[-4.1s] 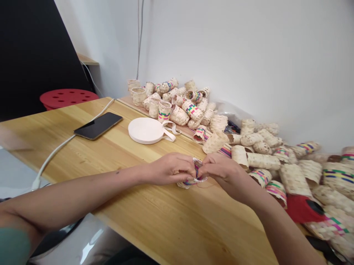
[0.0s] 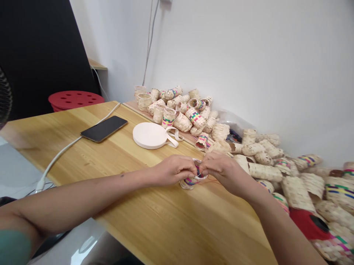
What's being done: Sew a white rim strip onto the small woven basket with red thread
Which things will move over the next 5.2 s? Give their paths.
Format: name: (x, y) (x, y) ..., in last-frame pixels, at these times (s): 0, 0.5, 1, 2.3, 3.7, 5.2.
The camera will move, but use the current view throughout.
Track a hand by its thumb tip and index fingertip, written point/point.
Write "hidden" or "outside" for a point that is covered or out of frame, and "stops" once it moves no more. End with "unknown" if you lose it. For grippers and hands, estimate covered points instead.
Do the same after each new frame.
small woven basket with colored bands and white rim: (192, 175) (191, 176) (190, 174) (189, 171) (177, 151) (192, 180)
needle with red thread: (209, 182) (208, 183) (207, 182) (206, 174) hidden hidden
left hand: (197, 176)/(195, 180) (195, 174)/(194, 177) (195, 171)/(195, 174) (191, 163)/(193, 165) (178, 147)/(182, 149) (195, 176)/(202, 171)
right hand: (202, 167)/(202, 177) (198, 169)/(198, 176) (199, 166)/(196, 168) (210, 174)/(207, 169) unknown

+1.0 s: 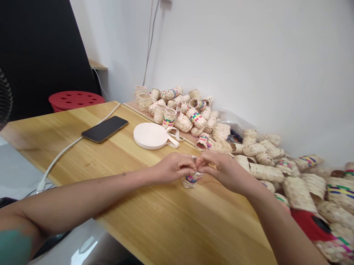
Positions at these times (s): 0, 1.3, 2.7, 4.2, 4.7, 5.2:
small woven basket with colored bands and white rim: (192, 175) (190, 172) (178, 152) (194, 181) (198, 188) (200, 187)
needle with red thread: (209, 183) (208, 175) hidden hidden hidden hidden
left hand: (197, 173)/(196, 176) (192, 164)/(194, 166) (179, 148)/(183, 150) (197, 177)/(204, 173) (203, 193)/(213, 185) (201, 189)/(203, 193)
right hand: (201, 167)/(198, 169) (212, 175)/(209, 171) unknown

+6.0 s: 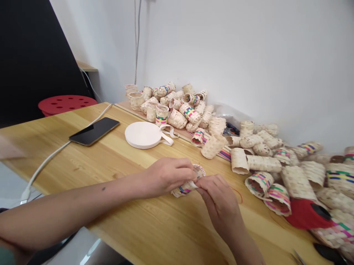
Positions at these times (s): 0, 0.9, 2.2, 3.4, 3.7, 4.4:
small woven basket with colored bands and white rim: (189, 182) (187, 179) (196, 185) (196, 194) (196, 193) (185, 197)
needle with red thread: (237, 194) (204, 189) hidden (226, 187) hidden hidden
left hand: (191, 180)/(194, 183) (192, 181)/(194, 182) (194, 195)/(191, 199) (192, 204)/(187, 206) (190, 206)/(192, 208) (189, 197)/(191, 198)
right hand: (200, 188)/(194, 188) (217, 177)/(213, 169) (213, 193)/(202, 194) (213, 207)/(199, 210) (211, 197)/(198, 204) (196, 185)/(194, 197)

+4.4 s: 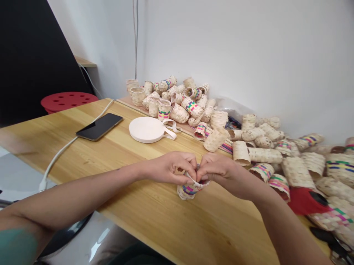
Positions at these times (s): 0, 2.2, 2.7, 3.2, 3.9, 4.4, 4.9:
small woven basket with colored bands and white rim: (191, 185) (196, 171) (198, 171) (201, 172) (200, 169) (205, 167) (203, 171)
left hand: (195, 185)/(197, 186) (201, 179)/(203, 175) (199, 175)/(209, 167) (197, 174)/(199, 176) (198, 172)/(198, 175) (202, 180)/(207, 179) (204, 175)/(204, 177)
right hand: (200, 174)/(199, 185) (239, 206)/(232, 199) (210, 179)/(207, 182) (210, 180)/(206, 181) (207, 177)/(203, 177) (210, 175)/(207, 176) (210, 177)/(206, 177)

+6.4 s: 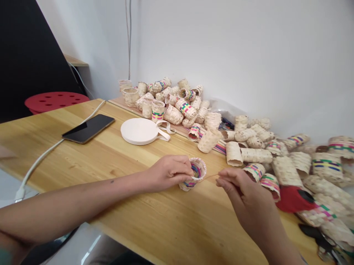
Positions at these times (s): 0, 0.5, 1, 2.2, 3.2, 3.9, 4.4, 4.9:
small woven basket with colored bands and white rim: (192, 174) (198, 186) (198, 185) (195, 183) (184, 186) (173, 153) (169, 147) (185, 164)
needle with red thread: (211, 176) (215, 177) (215, 177) hidden (201, 188) hidden hidden (218, 190)
left hand: (194, 180)/(194, 182) (193, 195)/(193, 201) (192, 195)/(195, 200) (192, 193)/(196, 197) (190, 181)/(189, 183) (177, 147)/(178, 150) (173, 144)/(175, 147) (186, 166)/(189, 168)
right hand: (221, 178)/(218, 176) (215, 191)/(201, 195) (215, 191)/(201, 197) (210, 185)/(198, 193) (196, 173)/(192, 177) unknown

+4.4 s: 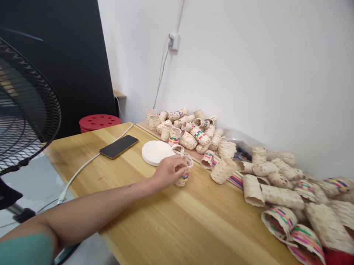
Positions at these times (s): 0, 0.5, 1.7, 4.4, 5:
small woven basket with colored bands and white rim: (183, 172) (197, 192) (199, 195) (200, 199) (204, 198)
needle with red thread: hidden (231, 228) hidden hidden (212, 214)
left hand: (187, 169)/(188, 172) (198, 194)/(201, 197) (200, 199)/(200, 205) (202, 204)/(203, 207) (199, 197)/(206, 197)

